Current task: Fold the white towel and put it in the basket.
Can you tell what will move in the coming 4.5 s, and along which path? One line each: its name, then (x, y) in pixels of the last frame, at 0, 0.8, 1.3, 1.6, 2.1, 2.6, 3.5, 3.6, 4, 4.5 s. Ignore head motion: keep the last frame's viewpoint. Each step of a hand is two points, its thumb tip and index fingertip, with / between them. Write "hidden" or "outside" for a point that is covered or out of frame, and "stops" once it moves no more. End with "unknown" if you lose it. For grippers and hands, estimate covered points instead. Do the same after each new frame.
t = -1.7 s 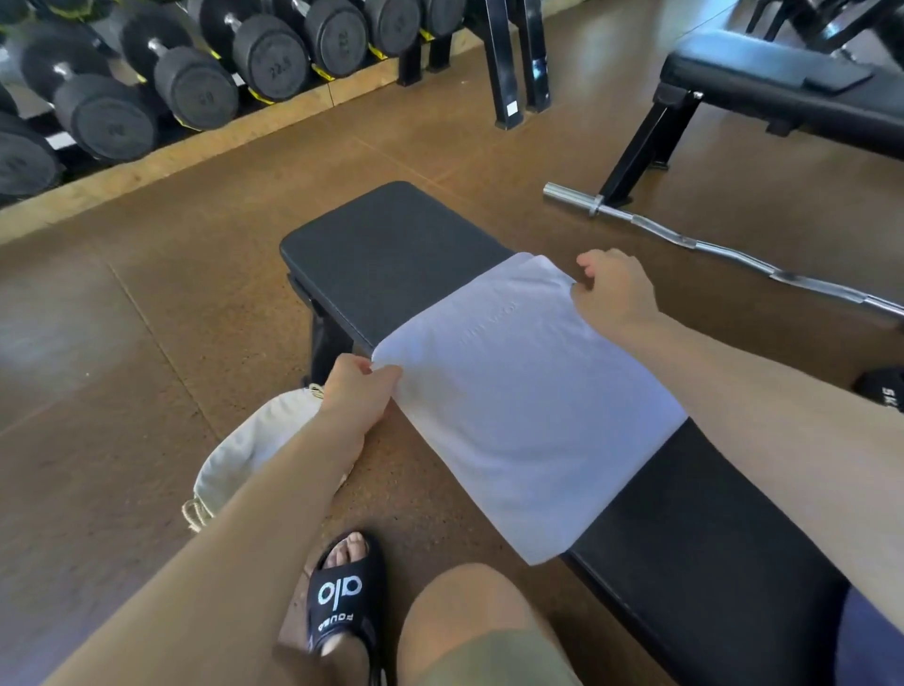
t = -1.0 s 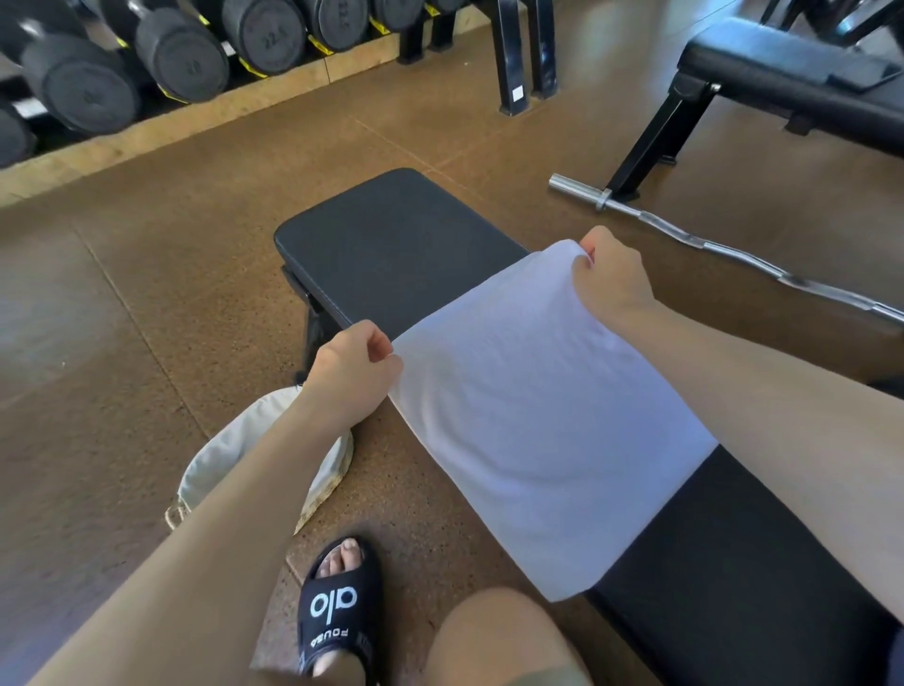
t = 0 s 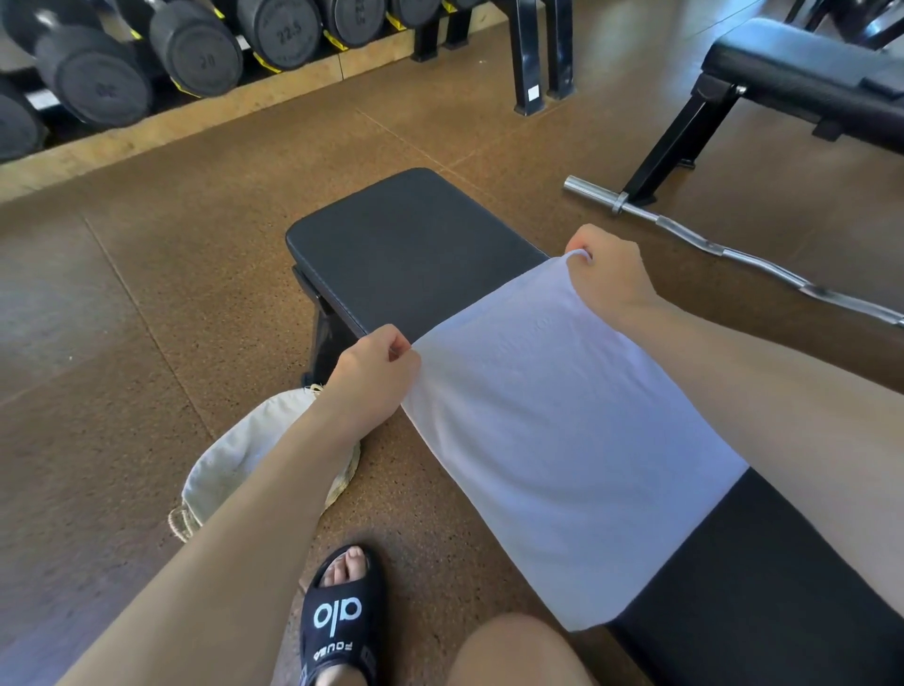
white towel: (571, 431) (556, 419) (557, 423) (558, 423) (554, 424) (562, 417) (540, 428) (538, 425) (541, 429) (549, 428)
left hand: (409, 349)/(412, 359) (389, 346)/(394, 356) (395, 347)/(390, 363) (394, 347)/(392, 360) (383, 352)/(386, 366) (382, 349)/(385, 335) (516, 272)/(513, 271) (509, 264)/(507, 267) (549, 253)/(539, 255) (546, 246)/(533, 255)
right hand: (588, 253)/(577, 261) (576, 246)/(575, 255) (570, 250)/(572, 264) (567, 248)/(568, 260) (561, 249)/(565, 265) (568, 248)/(574, 256) (606, 276)/(611, 283) (605, 274)/(613, 284) (609, 273)/(624, 285) (627, 282)/(650, 313)

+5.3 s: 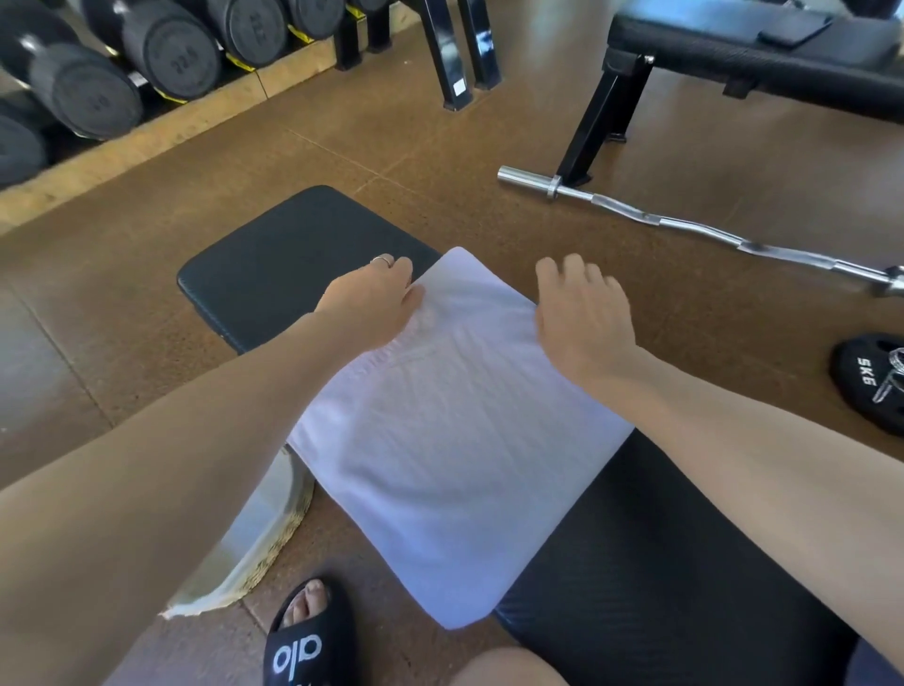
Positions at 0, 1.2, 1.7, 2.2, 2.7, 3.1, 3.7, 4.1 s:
left hand: (414, 279)/(395, 287) (342, 317)/(326, 328) (329, 342)/(301, 346) (306, 347)/(294, 356) (315, 354)/(308, 365) (298, 341)/(278, 371) (294, 343)/(279, 363) (288, 346)/(267, 362)
right hand: (549, 297)/(552, 284) (413, 347)/(422, 296) (411, 349)/(422, 297) (413, 350)/(423, 299) (427, 295)/(417, 284) (406, 286)/(406, 293) (430, 264)/(443, 269) (446, 249)/(460, 260)

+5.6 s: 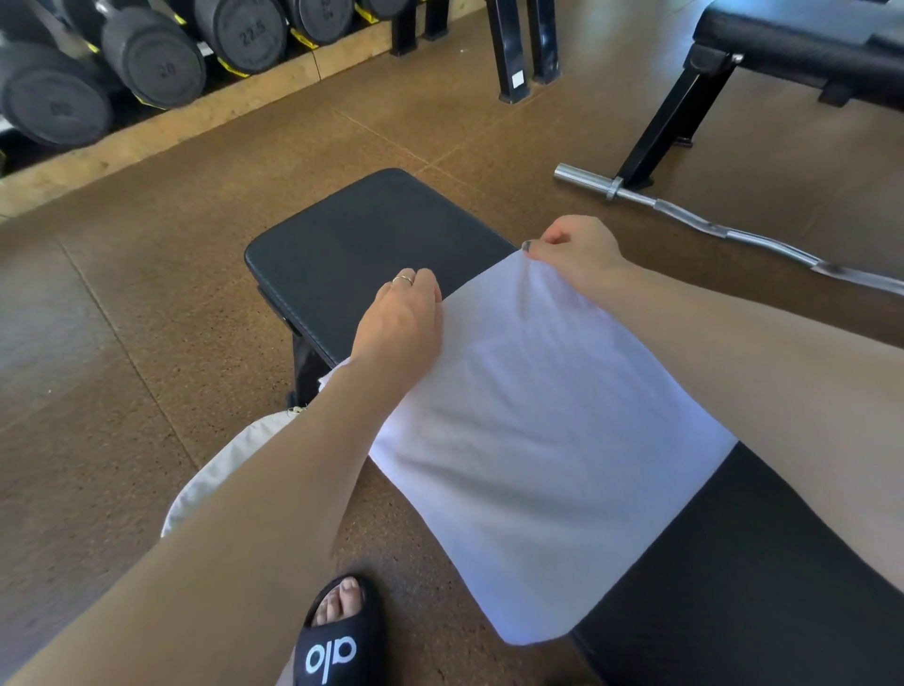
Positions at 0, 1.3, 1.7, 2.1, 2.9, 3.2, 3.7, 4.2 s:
white towel: (534, 429) (527, 422) (531, 419) (531, 419) (534, 428) (530, 438) (467, 472) (473, 473)
left hand: (422, 294)/(425, 300) (484, 372)/(466, 317) (497, 417)/(464, 349) (492, 440)/(442, 368) (506, 589)/(441, 520) (491, 564)/(480, 534) (467, 526)/(491, 545) (501, 594)/(494, 553)
right hand: (530, 241)/(539, 249) (493, 312)/(482, 302) (509, 382)/(495, 332) (564, 380)/(571, 324) (748, 409)/(756, 357) (692, 407)/(694, 356) (490, 603)/(482, 503) (607, 551)/(610, 484)

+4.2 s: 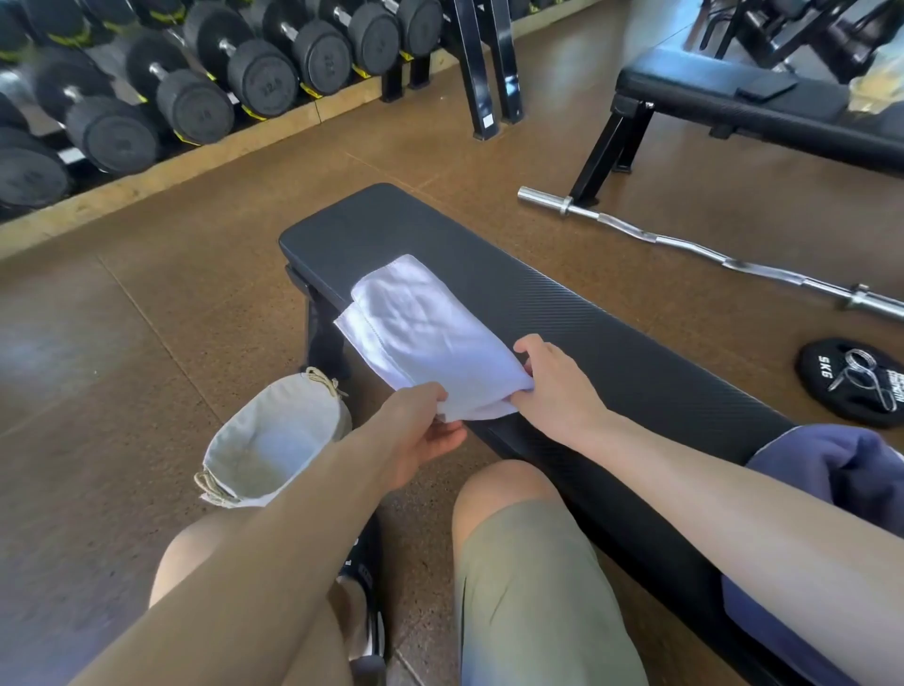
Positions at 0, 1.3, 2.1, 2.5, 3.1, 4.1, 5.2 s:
white towel: (434, 341) (420, 219) (505, 262) (498, 336) (496, 345) stops
left hand: (449, 399)/(447, 389) (352, 149)/(370, 154) (461, 324)/(470, 310) (457, 405)/(449, 397) (443, 295)/(431, 296) (431, 276)/(432, 276) (438, 319)/(434, 301)
right hand: (514, 387)/(517, 352) (514, 130)/(517, 122) (581, 309)/(571, 300) (560, 399)/(559, 389) (527, 305)/(540, 280) (522, 286)/(531, 257) (499, 309)/(504, 286)

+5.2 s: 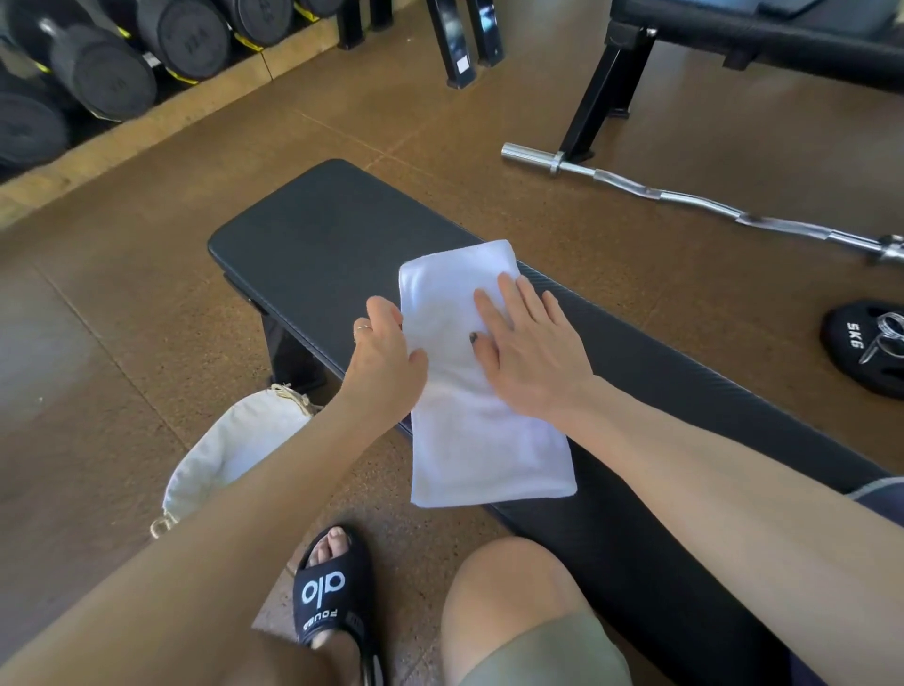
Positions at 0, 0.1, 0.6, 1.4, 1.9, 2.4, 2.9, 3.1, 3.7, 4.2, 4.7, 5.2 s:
left hand: (406, 346)/(398, 325) (402, 351)/(397, 334) (418, 375)/(404, 364) (451, 316)/(437, 272) (444, 310)/(425, 268) (449, 386)/(442, 330) (481, 503)/(479, 419) (431, 544)/(449, 467) (432, 504)/(453, 484) (416, 489)/(468, 465) (420, 493)/(453, 483) (403, 521)/(438, 491)
right hand: (482, 330)/(487, 293) (479, 328)/(488, 290) (472, 380)/(474, 335) (473, 309)/(480, 273) (486, 297)/(495, 267) (515, 378)/(511, 330) (523, 491)/(511, 434) (532, 506)/(525, 470) (526, 471)/(538, 474) (585, 470)/(555, 455) (570, 483)/(540, 479) (603, 467)/(586, 488)

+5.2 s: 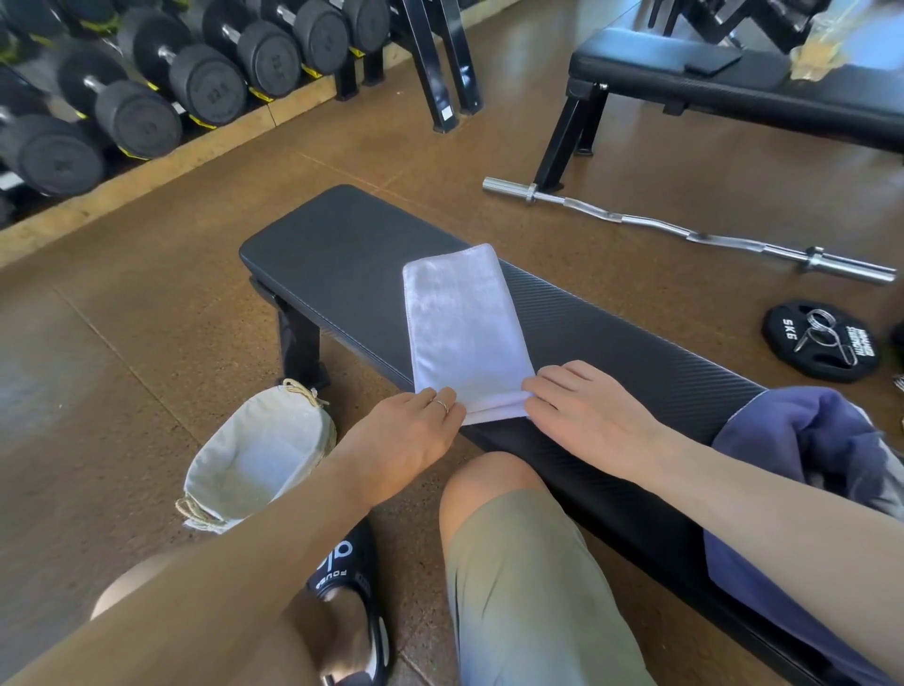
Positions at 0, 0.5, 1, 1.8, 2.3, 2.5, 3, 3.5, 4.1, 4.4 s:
left hand: (410, 449)/(438, 419) (407, 430)/(438, 407) (424, 447)/(457, 427) (412, 431)/(441, 413) (425, 407)/(440, 386) (411, 443)/(456, 394) (409, 439)/(443, 398) (420, 398)/(436, 380) (414, 351)/(417, 381) (417, 344)/(414, 377)
right hand: (565, 397)/(553, 413) (541, 398)/(537, 399) (543, 405)/(538, 419) (542, 402)/(539, 412) (544, 411)/(511, 390) (537, 401)/(518, 395) (547, 421)/(522, 403) (525, 378)/(523, 391) (520, 341)/(539, 365) (522, 341)/(531, 344)

